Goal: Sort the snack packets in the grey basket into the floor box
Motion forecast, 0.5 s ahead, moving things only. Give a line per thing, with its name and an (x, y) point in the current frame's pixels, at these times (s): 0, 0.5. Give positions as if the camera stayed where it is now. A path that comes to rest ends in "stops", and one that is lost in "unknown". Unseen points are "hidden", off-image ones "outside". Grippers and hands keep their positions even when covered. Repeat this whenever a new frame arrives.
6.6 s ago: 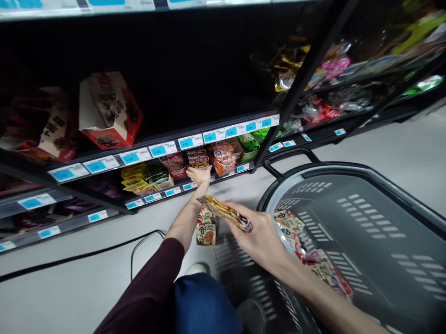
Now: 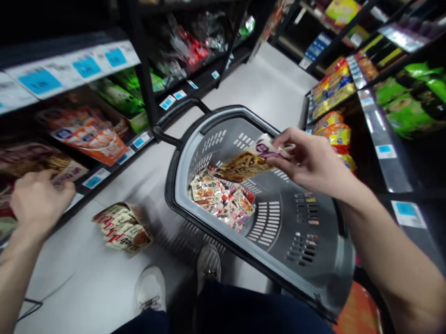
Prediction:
yellow and purple snack packet: (249, 161) (8, 190)

